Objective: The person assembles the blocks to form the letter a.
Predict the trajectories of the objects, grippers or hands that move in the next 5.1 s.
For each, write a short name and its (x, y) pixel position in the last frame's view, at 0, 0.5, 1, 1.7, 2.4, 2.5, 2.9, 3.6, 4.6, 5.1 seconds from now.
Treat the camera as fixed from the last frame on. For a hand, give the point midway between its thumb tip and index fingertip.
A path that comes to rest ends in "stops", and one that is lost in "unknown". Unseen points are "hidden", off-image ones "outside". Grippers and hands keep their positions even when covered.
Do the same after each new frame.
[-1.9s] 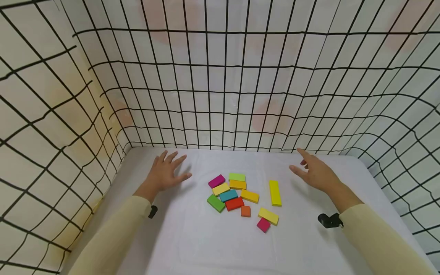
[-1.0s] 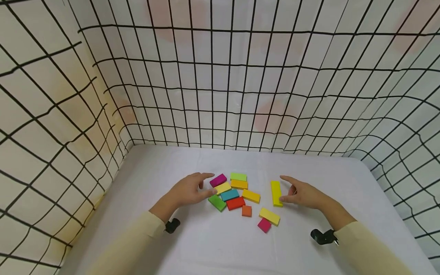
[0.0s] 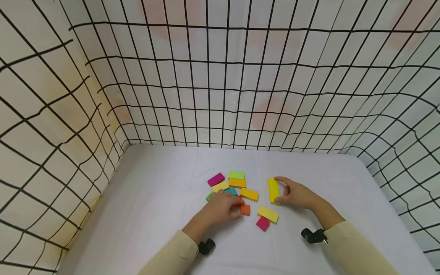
long bright yellow block: (274, 191) (272, 190) (263, 187) (258, 183) stops
small orange square block: (245, 210) (245, 210) (245, 210) (245, 210) (253, 208) (255, 206) (259, 202) stops
left hand: (246, 210) (247, 210) (247, 209) (247, 210) (256, 207) (258, 206) (262, 201) stops
right hand: (276, 190) (275, 190) (265, 185) (261, 182) stops

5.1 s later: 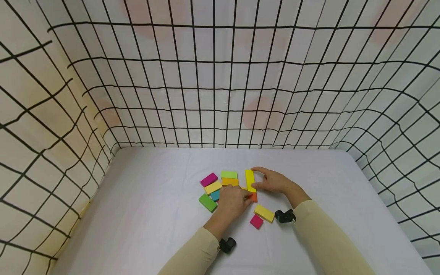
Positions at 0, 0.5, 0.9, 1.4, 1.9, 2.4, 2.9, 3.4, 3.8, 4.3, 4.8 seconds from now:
lime green block: (230, 174) (230, 174) (230, 174) (230, 174) (230, 174) (230, 175) (232, 174) (235, 171) (237, 168) stops
left hand: (256, 197) (256, 197) (251, 191) (253, 193) (237, 179) (225, 172) (230, 171) (233, 168) (235, 165) stops

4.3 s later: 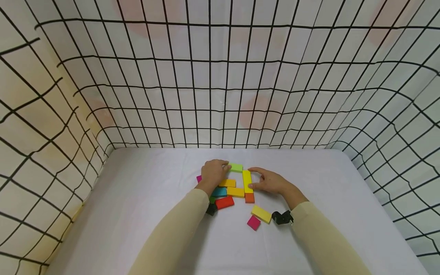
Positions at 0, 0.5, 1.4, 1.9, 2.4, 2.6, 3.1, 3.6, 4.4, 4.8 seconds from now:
magenta rectangular block: (199, 179) (199, 179) (199, 179) (205, 177) (206, 175) (209, 172) (218, 167) stops
left hand: (233, 164) (233, 164) (212, 169) (205, 178) (205, 174) (208, 172) (216, 167) stops

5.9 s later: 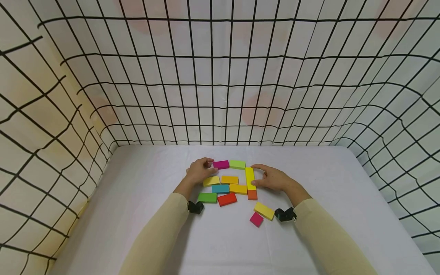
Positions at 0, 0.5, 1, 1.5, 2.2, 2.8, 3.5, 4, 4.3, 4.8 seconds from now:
left hand: (219, 164) (222, 166) (240, 188) (239, 189) (240, 192) (240, 193) (240, 193) (231, 189) (223, 187) (219, 186)

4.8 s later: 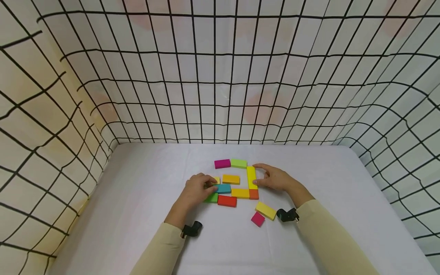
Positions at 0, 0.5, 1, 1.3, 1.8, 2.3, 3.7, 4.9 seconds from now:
right hand: (255, 174) (256, 174) (255, 174) (256, 174) (256, 178) (256, 180) (256, 180) (266, 198)

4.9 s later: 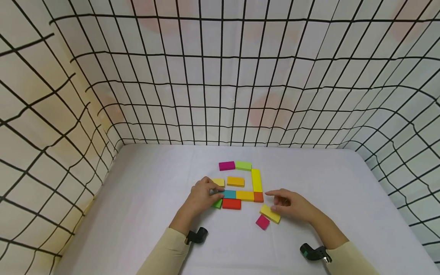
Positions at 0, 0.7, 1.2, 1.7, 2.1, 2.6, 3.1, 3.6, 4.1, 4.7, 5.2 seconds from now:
pale yellow block: (270, 214) (264, 216) (261, 215) (260, 211) stops
small pink square block: (263, 222) (256, 223) (252, 222) stops
left hand: (227, 193) (227, 193) (227, 193) (227, 193) (227, 193) (227, 193) (227, 193) (226, 192) (211, 198) (214, 199) (216, 200)
right hand: (270, 201) (265, 214) (262, 213) (259, 207) unknown

